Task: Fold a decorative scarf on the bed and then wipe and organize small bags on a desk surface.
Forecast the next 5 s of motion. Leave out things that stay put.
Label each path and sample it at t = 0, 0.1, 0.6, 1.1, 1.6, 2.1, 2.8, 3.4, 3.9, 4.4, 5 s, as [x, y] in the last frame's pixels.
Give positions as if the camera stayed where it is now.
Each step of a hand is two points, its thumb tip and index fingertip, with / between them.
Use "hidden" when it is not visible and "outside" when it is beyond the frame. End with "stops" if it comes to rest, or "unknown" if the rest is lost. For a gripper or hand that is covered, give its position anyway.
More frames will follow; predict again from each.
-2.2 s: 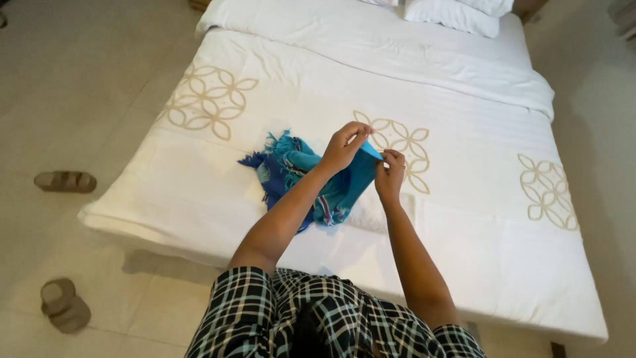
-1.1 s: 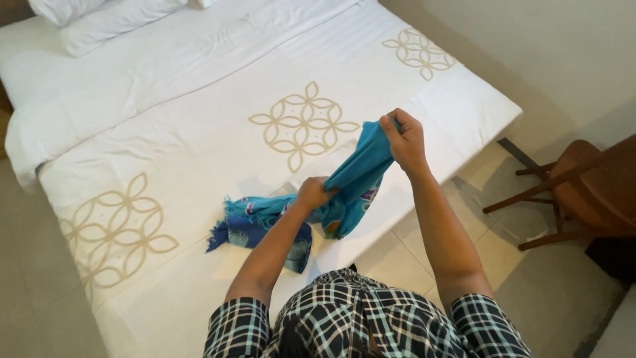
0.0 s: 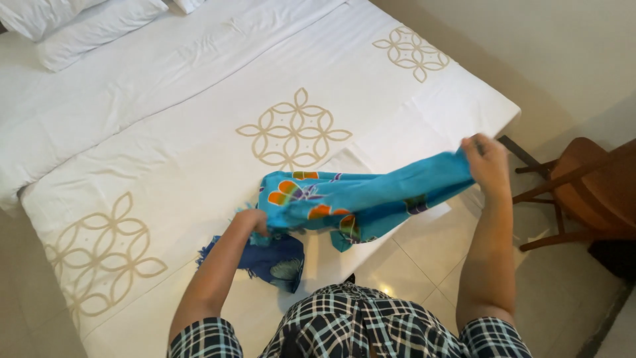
turquoise dragonfly scarf: [353, 202] [351, 209] [308, 190] [314, 202] [313, 216] [298, 226] [238, 276] [198, 331] [230, 314] [276, 249] [242, 254]
left hand: [267, 238]/[260, 227] [287, 226]/[283, 225] [256, 189]/[277, 184] [234, 204]/[239, 204] [251, 242]/[239, 229] [213, 257]/[217, 246] [128, 208]/[124, 208] [44, 226]/[43, 218] [144, 183]/[139, 176] unknown
right hand: [461, 139]/[463, 150] [424, 177]/[426, 183] [351, 211]/[340, 219] [387, 154]/[382, 158] [369, 206]/[367, 208] [375, 199]/[375, 197] [361, 257]/[360, 257] outside outside outside outside

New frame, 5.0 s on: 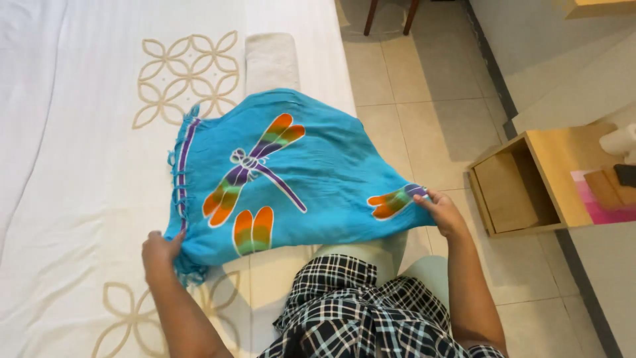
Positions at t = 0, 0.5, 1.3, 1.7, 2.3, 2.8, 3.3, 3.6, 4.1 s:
turquoise dragonfly scarf: [283, 174] [279, 178] [275, 165] [278, 173] [269, 179] [273, 186] [293, 192] stops
left hand: [190, 227]/[167, 228] [385, 242]/[397, 203] [292, 188]/[288, 196] [236, 164]/[242, 170] [292, 199]/[277, 185] [274, 182]/[273, 178] [371, 161]/[372, 166] [351, 167]/[354, 173] [339, 177]/[336, 180]
right hand: [416, 195]/[412, 192] [390, 227]/[388, 222] [385, 181]/[382, 180] [381, 203]/[381, 196] [382, 173]/[376, 156] [387, 180]/[378, 161] [384, 183]/[394, 150] [391, 191]/[378, 168] [388, 193]/[370, 177]

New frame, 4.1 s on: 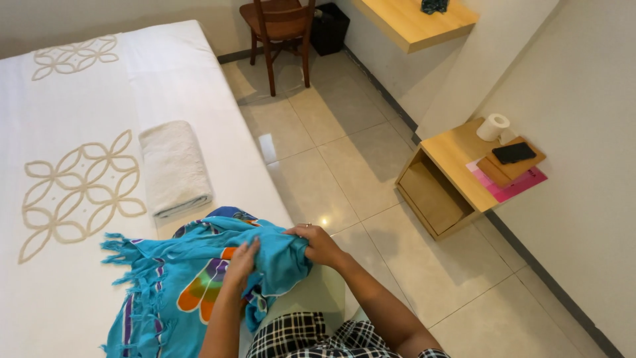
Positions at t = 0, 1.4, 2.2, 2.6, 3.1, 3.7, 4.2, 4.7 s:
turquoise dragonfly scarf: [209, 278] [211, 277] [207, 294] [198, 287] [196, 290] [206, 276] [215, 262] [211, 284]
left hand: [261, 242]/[263, 244] [181, 234]/[166, 228] [250, 267]/[248, 270] [278, 252]/[281, 242] [288, 256]/[281, 235] [297, 240]/[304, 237] [265, 228]/[273, 225] [274, 220]/[271, 203]
right hand: [305, 246]/[282, 236] [283, 247]/[267, 244] [282, 247]/[270, 243] [292, 246]/[271, 232] [291, 240]/[272, 222] [318, 234]/[305, 220] [350, 215]/[341, 200] [340, 210]/[332, 203]

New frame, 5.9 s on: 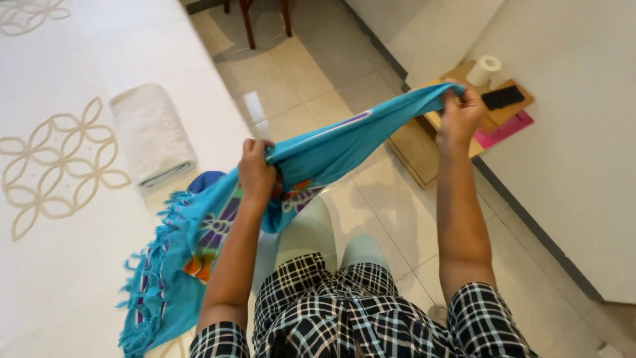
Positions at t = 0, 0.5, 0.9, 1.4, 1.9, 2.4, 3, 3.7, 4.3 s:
turquoise dragonfly scarf: [273, 189] [458, 166] [469, 161] [416, 126] [342, 223] [325, 230] [342, 161] [348, 148] [341, 124]
left hand: [267, 162]/[273, 145] [349, 89]/[351, 91] [350, 52]/[361, 36] [271, 44]/[285, 7] [205, 128]/[224, 128] [265, 235]/[266, 240] [241, 113]/[240, 108] [248, 77]/[246, 83] [242, 59]/[241, 69]
right hand: [447, 86]/[447, 84] outside outside [629, 139]/[628, 135] [568, 234]/[560, 230] [402, 250]/[388, 258] [465, 141]/[461, 142] [463, 114]/[463, 111] [470, 107]/[470, 107]

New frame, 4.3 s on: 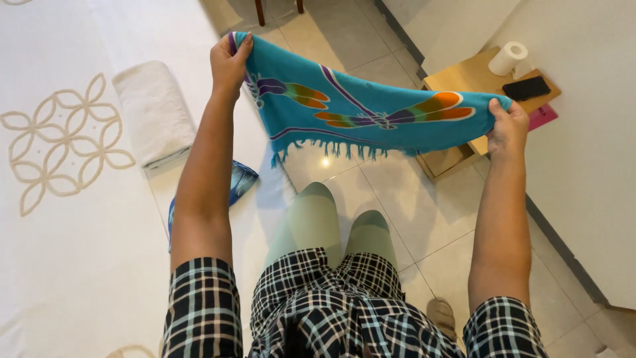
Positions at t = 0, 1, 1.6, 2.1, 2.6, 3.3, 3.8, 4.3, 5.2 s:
turquoise dragonfly scarf: [353, 111] [352, 123] [318, 223] [241, 132] [180, 246] [205, 214] [206, 209] [201, 215] [245, 159]
left hand: [250, 36]/[249, 48] [218, 62]/[221, 57] [206, 203]/[207, 201] outside/[3, 97] outside/[70, 357] [130, 251]/[131, 256] [116, 254]/[112, 258] [137, 289]/[123, 296] [235, 210]/[217, 181]
right hand: [493, 98]/[492, 98] [511, 129]/[514, 127] [450, 233]/[452, 230] [407, 88]/[412, 89] [329, 193]/[327, 188] [262, 161]/[266, 146] [271, 153]/[274, 141] [271, 178]/[290, 167] [286, 61]/[273, 63]

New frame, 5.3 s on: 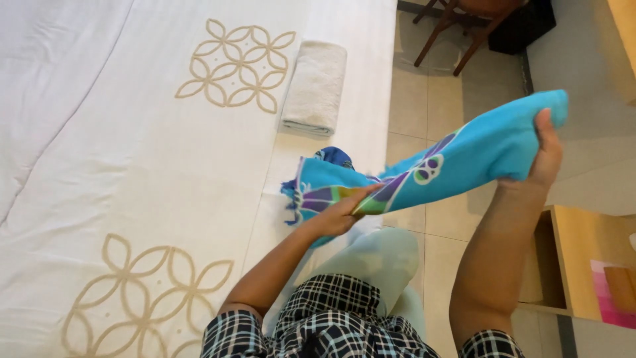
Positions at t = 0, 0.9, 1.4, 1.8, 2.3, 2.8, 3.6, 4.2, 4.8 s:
turquoise dragonfly scarf: [417, 174] [361, 178] [364, 186] [368, 187] [365, 182] [364, 182] [368, 175] [357, 184] [355, 176]
dark blue floral scarf: [332, 158] [332, 158] [332, 158] [332, 158] [310, 184] [227, 159] [212, 165] stops
left hand: [365, 214]/[379, 183] [347, 223]/[342, 220] [342, 211]/[328, 201] [345, 228]/[336, 209] [313, 206]/[306, 184] [251, 175]/[231, 151] [328, 216]/[334, 214] [322, 186]/[329, 186] [335, 152]/[330, 146]
right hand: [549, 113]/[523, 107] [374, 223]/[390, 208] [394, 217]/[403, 210] [395, 232]/[406, 216] [375, 241]/[396, 216] [377, 240]/[393, 216] [371, 254]/[370, 228] [388, 206]/[382, 203] [382, 169]/[389, 163]

